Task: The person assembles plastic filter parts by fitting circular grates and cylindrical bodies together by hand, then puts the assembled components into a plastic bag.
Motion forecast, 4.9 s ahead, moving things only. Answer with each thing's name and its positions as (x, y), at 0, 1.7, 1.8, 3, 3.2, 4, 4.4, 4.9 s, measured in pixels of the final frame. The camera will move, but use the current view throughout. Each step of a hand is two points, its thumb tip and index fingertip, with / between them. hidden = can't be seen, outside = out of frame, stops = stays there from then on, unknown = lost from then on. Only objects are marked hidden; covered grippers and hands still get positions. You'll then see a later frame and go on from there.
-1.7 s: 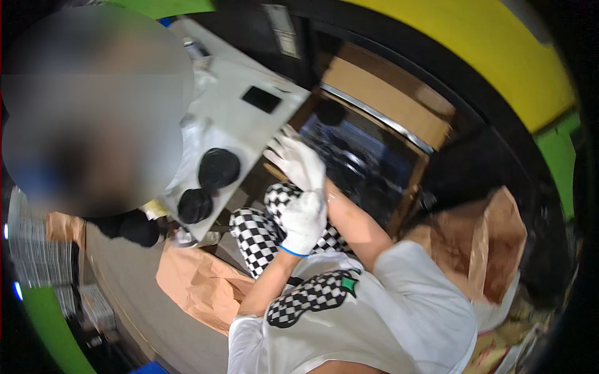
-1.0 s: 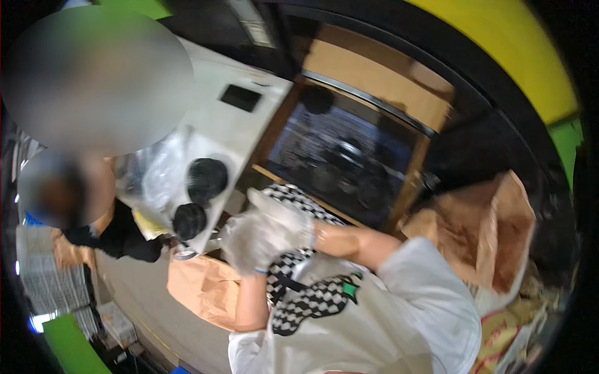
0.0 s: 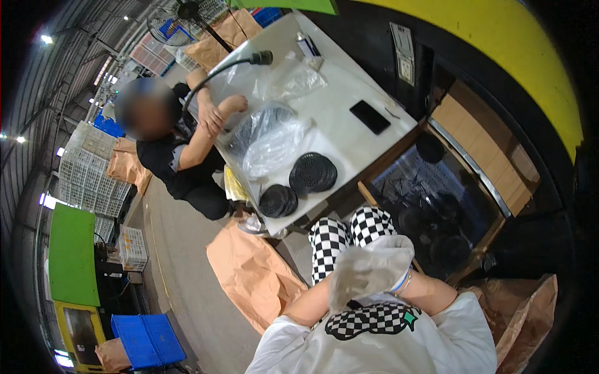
large black round grate: hidden (380, 246) (378, 245) (362, 241) (362, 240) (371, 257) (361, 250) (359, 244)
left hand: (369, 244)/(351, 258) (378, 223)/(382, 217) (375, 223)/(379, 216) (355, 222)/(357, 214) (356, 219)/(359, 212) (393, 220)/(381, 227) (368, 220)/(367, 226) (349, 214)/(356, 228)
right hand: (399, 248)/(351, 267) (409, 240)/(405, 225) (407, 239)/(403, 224) (401, 242)/(407, 244) (401, 239)/(405, 245) (400, 218)/(397, 228) (380, 225)/(381, 228) (374, 229)/(375, 227)

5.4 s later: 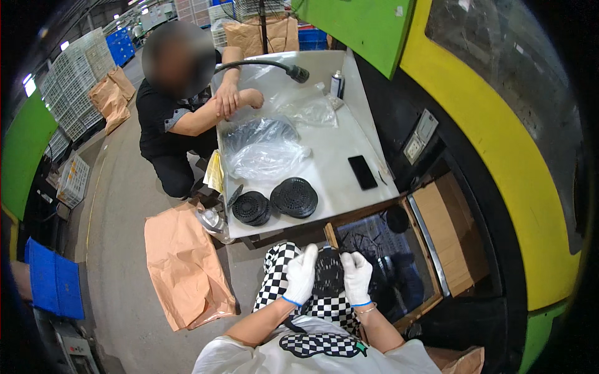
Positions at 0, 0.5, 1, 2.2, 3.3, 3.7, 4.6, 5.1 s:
stack of large black grates: (294, 198) (294, 198) (294, 198) (287, 177) (283, 170) stops
large black round grate: (329, 271) (327, 268) (359, 208) (349, 199) (331, 196) stops
small black round grate: hidden hidden (330, 222) (300, 205) stops
left hand: (311, 246)/(316, 266) (323, 240)/(328, 251) (329, 212)/(327, 210) (295, 199)/(307, 178) (297, 233)/(298, 218) (315, 257)/(318, 244) (352, 284)/(353, 274) (365, 292)/(388, 273)
right hand: (341, 257)/(337, 259) (339, 247)/(333, 254) (374, 209)/(367, 211) (356, 204)/(361, 213) (370, 304)/(392, 289) (360, 306)/(377, 293) (362, 291)/(368, 288) (390, 293)/(392, 288)

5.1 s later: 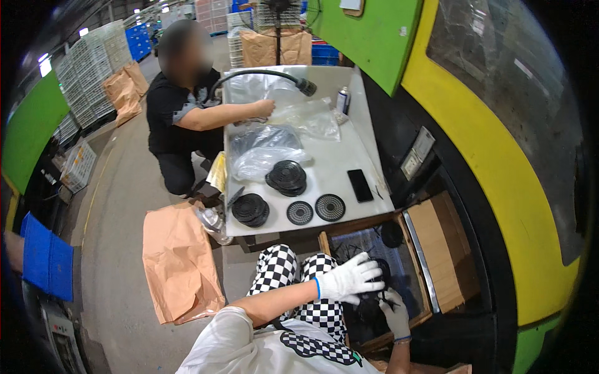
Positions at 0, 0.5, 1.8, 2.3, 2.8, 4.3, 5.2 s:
large black round grate: (374, 285) (360, 283) (344, 259) (339, 249) (304, 261) (314, 243) (325, 240)
small black round grate: hidden hidden (330, 253) (323, 244) (301, 256) (305, 233) (318, 236)
left hand: (353, 300)/(378, 283) (362, 278)/(354, 272) (329, 245)/(334, 237) (319, 235)/(323, 228) (298, 248)/(299, 241) (304, 222)/(308, 218) (314, 223)/(320, 220)
right hand: (379, 303)/(382, 299) (363, 298)/(371, 287) (366, 269)/(369, 266) (381, 252)/(384, 242) (324, 265)/(328, 253) (374, 241)/(366, 247) (355, 252)/(349, 261)

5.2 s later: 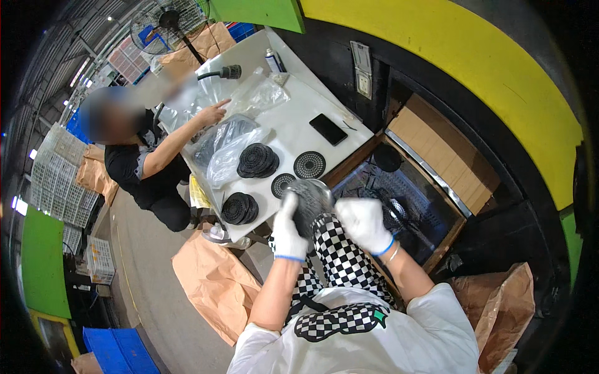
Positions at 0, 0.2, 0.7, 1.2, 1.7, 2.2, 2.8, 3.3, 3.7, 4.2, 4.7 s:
large black round grate: (310, 203) (291, 190) (337, 218) (340, 217) (331, 221) (326, 222) (317, 242) (312, 233) (325, 245) (312, 201) (313, 160)
small black round grate: (301, 203) (281, 189) hidden hidden hidden hidden hidden hidden hidden hidden (285, 189)
left hand: (290, 193)/(295, 186) (268, 182)/(271, 175) (337, 223)/(331, 207) (325, 195)/(329, 199) (313, 197)/(322, 211) (299, 202)/(314, 210) (307, 218)/(305, 227) (293, 216)/(305, 223) (317, 215)/(326, 221) (304, 190)/(306, 186) (281, 192)/(268, 185)
right hand: (339, 203)/(341, 213) (341, 218)/(339, 223) (340, 203)/(342, 202) (360, 206)/(363, 207) (346, 200)/(348, 202) (344, 207)/(350, 208) (333, 220)/(330, 224) (328, 214)/(329, 219) (348, 209)/(323, 219) (316, 185)/(322, 185) (366, 151)/(369, 148)

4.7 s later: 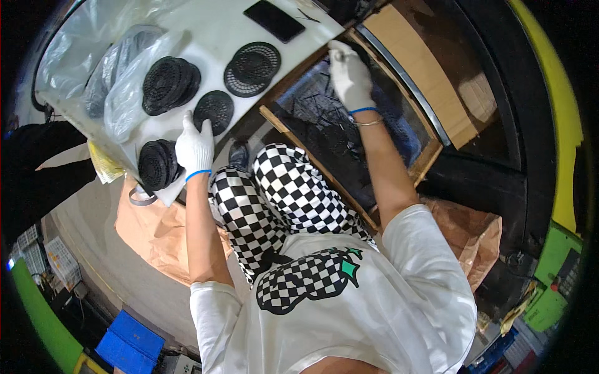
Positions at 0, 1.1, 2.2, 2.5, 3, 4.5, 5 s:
small black round grate: hidden (341, 156) (308, 185) (308, 186) (251, 156) (281, 201) (238, 155)
left hand: (209, 119)/(190, 112) (323, 163)/(332, 146) (283, 157)/(290, 150) (282, 158)/(293, 151) (235, 149)/(249, 139) (261, 157)/(270, 174) (215, 124)/(196, 116)
right hand: (331, 54)/(334, 48) (377, 165)/(383, 135) (349, 151)/(338, 160) (340, 154)/(337, 167) (310, 198)/(312, 203) (296, 144)/(271, 169) (301, 116)/(304, 107)

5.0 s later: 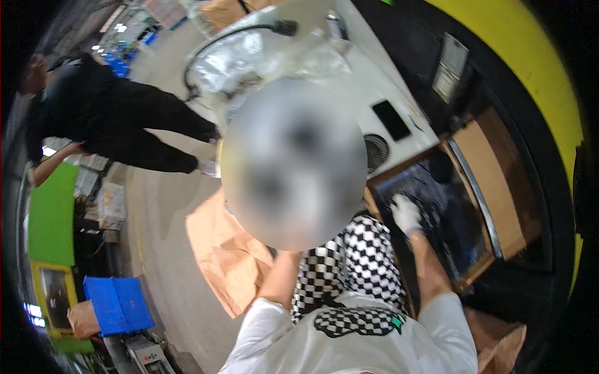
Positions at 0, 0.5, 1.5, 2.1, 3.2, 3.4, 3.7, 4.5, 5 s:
small black round grate: (344, 211) (331, 179) stops
black round grate: hidden hidden (381, 252) (373, 233) (360, 265) (369, 270) (356, 253) (358, 151) (378, 160)
left hand: (331, 187)/(318, 174) (379, 226)/(377, 214) (376, 226)/(378, 211) (360, 216)/(355, 206) (372, 230)/(361, 245) (370, 231)/(376, 241) (360, 225)/(352, 231) (354, 152)/(345, 148) (388, 229)/(387, 205)
right hand: (392, 207)/(396, 200) (408, 226)/(411, 221) (416, 241)/(411, 245) (393, 229)/(397, 209) (395, 226)/(363, 228) (405, 225)/(366, 229) (374, 238)/(372, 230) (479, 231)/(471, 229) (442, 231)/(445, 228)

